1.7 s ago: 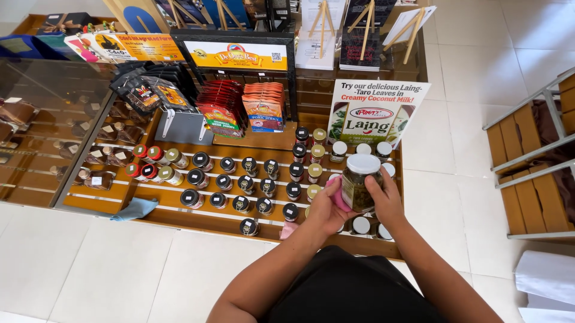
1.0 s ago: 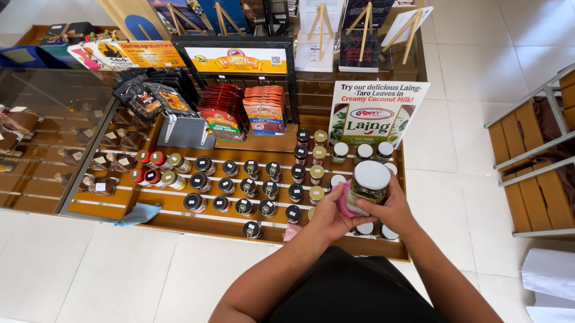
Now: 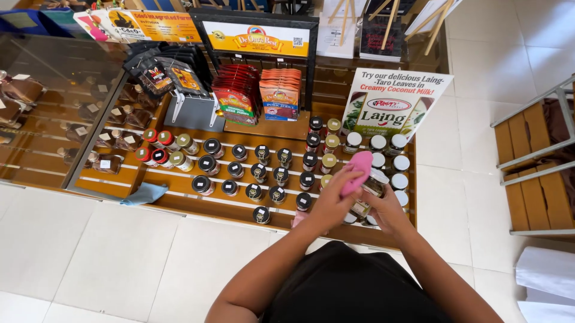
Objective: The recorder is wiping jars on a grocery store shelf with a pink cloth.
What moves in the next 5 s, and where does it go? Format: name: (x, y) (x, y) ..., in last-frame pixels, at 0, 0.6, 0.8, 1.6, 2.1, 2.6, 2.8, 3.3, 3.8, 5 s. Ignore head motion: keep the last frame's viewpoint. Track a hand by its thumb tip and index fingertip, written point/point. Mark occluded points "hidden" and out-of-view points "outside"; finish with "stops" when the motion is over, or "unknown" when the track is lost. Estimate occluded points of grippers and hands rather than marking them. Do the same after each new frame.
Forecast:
pink cloth: (358, 171) (347, 187) (340, 179) (338, 149) (338, 149) (333, 151) stops
white-lidded Laing jar: (368, 193) (351, 215) (373, 185) (364, 140) (354, 147) (353, 152) stops
left hand: (363, 194)/(362, 175) (343, 194)/(347, 188) (337, 176)/(338, 173) (336, 148)/(334, 147) (336, 149)/(335, 149) (331, 149)/(330, 150) (330, 149)/(329, 150) (333, 150)/(333, 149) (330, 148)/(329, 149) (332, 152)/(330, 152)
right hand: (364, 193)/(368, 178) (345, 230)/(351, 206) (365, 200)/(371, 184) (357, 158)/(365, 139) (350, 166)/(353, 149) (350, 171)/(353, 153) (351, 171)/(353, 153) (362, 156)/(361, 148) (357, 154)/(359, 148) (350, 183)/(352, 173)

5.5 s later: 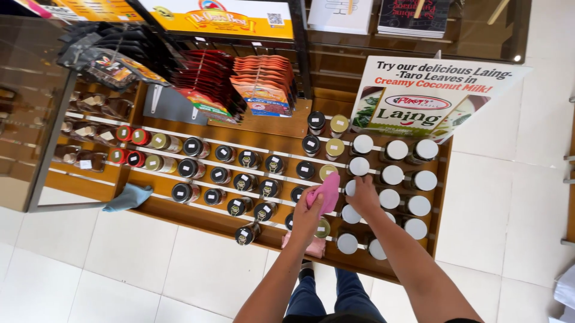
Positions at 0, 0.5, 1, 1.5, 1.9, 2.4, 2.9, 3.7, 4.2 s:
pink cloth: (326, 192) (311, 215) (314, 243) (313, 284) (342, 232) (392, 266) (357, 253) (397, 322) (335, 264)
white-lidded Laing jar: (352, 188) (330, 255) outside outside outside outside outside outside outside
left hand: (321, 193)/(321, 188) (304, 209)/(309, 201) (308, 223)/(328, 221) (312, 314)/(314, 282) (336, 256)/(339, 227) (384, 288)/(384, 267) (347, 250)/(351, 228) outside (333, 248)/(348, 232)
right hand: (348, 199)/(355, 178) (340, 238)/(356, 206) (299, 307)/(341, 251) (335, 277)/(356, 236) (360, 297)/(374, 246) (375, 283)/(383, 238) (402, 265)/(423, 228) (428, 274)/(385, 240) (382, 265)/(375, 227)

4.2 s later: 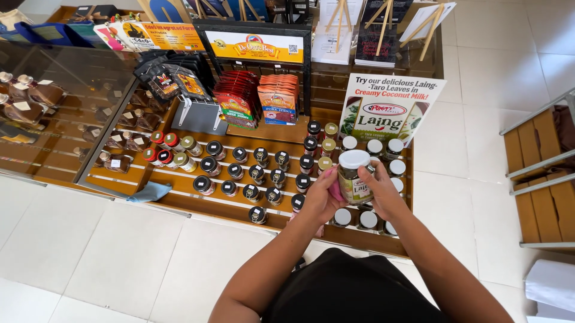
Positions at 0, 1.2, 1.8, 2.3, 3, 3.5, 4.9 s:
pink cloth: (335, 188) (352, 163) (344, 209) (333, 196) (320, 180) (316, 173) (317, 187)
white-lidded Laing jar: (355, 177) (375, 170) (359, 191) (353, 210) (334, 188) (354, 161) (341, 171)
left hand: (334, 173)/(343, 165) (344, 174)/(353, 167) (343, 183)/(356, 183) (346, 188)/(357, 190) (315, 183)/(318, 183) (311, 170)/(312, 169) (309, 188)/(311, 185)
right hand: (366, 169)/(360, 163) (360, 180)/(380, 155) (354, 211)/(362, 169) (346, 231)/(347, 190) (326, 188)/(342, 170) (351, 166)/(361, 151) (337, 181)/(343, 165)

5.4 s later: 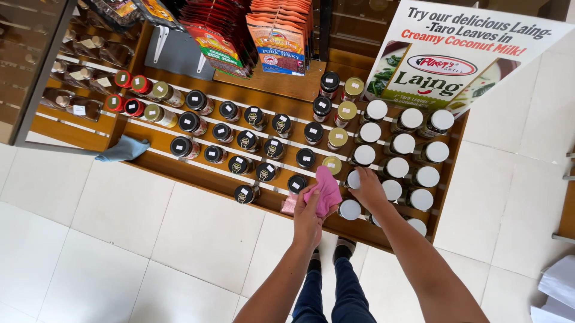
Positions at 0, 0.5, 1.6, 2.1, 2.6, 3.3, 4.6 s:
pink cloth: (325, 191) (324, 194) (326, 319) outside outside (419, 258) (395, 292)
white-lidded Laing jar: (355, 180) (370, 208) (360, 258) (399, 272) (474, 262) (446, 253) (426, 259)
left hand: (315, 191)/(318, 184) (319, 191)/(321, 182) outside/(316, 303) outside outside (412, 285)/(418, 252) (408, 320)/(392, 289)
right hand: (350, 190)/(357, 166) (361, 226)/(378, 189) (363, 275)/(360, 228) (418, 269)/(390, 236) (489, 269)/(441, 224) (466, 256)/(451, 216) (442, 260)/(422, 229)

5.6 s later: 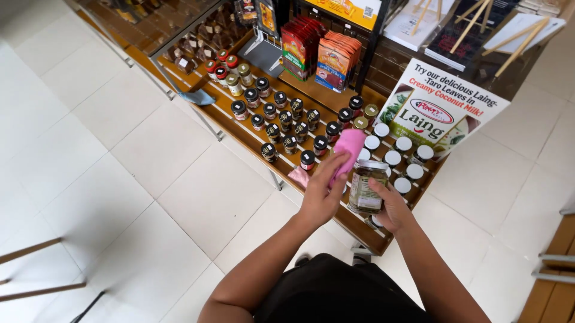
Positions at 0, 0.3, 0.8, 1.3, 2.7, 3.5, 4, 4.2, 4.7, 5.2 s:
pink cloth: (346, 153) (364, 149) (368, 138) (364, 161) (327, 162) (325, 165) (321, 167) (328, 150) (355, 142) (359, 139)
white-lidded Laing jar: (368, 187) (367, 182) (374, 175) (404, 143) (353, 171) stops
white-lidded Laing jar: (342, 193) (342, 193) (342, 193) (342, 193) (342, 193) (336, 186) (340, 181) (349, 171) (371, 156) (388, 151)
left hand: (343, 176)/(346, 155) (351, 169)/(359, 152) (351, 154)/(359, 138) (355, 159)/(357, 146) (322, 167)/(323, 159) (322, 171)/(322, 163) (319, 174)/(319, 166) (330, 166)/(328, 153) (347, 163)/(349, 136) (350, 151)/(349, 129)
right hand: (373, 181)/(365, 176) (387, 171)/(360, 171) (388, 164)/(363, 165) (409, 140)/(406, 123) (347, 177)/(360, 161) (334, 190)/(334, 176) (339, 186)/(344, 169) (347, 174)/(355, 160) (382, 151)/(383, 142) (397, 151)/(403, 127)

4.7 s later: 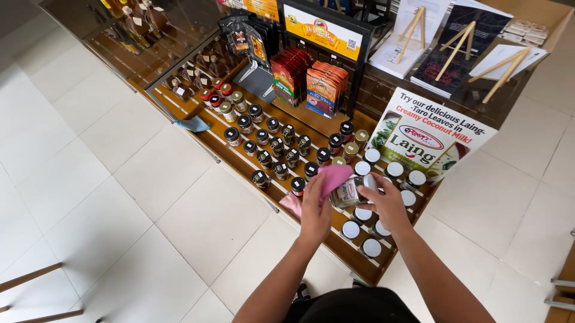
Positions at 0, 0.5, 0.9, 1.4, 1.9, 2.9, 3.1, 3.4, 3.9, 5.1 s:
pink cloth: (332, 179) (337, 176) (346, 187) (355, 174) (369, 172) (382, 183) (348, 169) (354, 185) (352, 214) (369, 223)
white-lidded Laing jar: (353, 191) (365, 188) (370, 187) (372, 198) (370, 204) (369, 208) (371, 204) (376, 199) (374, 198) (389, 205)
left hand: (324, 201)/(325, 174) (328, 188)/(327, 165) (337, 189)/(343, 176) (348, 198)/(350, 178) (360, 201)/(367, 181) (360, 200)/(375, 188) (337, 187)/(343, 169) (350, 207)/(353, 187) (348, 201)/(361, 193) (365, 200)/(382, 202)
right hand: (362, 187)/(366, 175) (375, 191)/(382, 163) (366, 198)/(386, 164) (372, 205)/(375, 183) (373, 208)/(366, 188) (364, 217)/(370, 188) (373, 212)/(373, 189) (393, 198)/(377, 188) (383, 198)/(379, 181) (389, 214)/(392, 187)

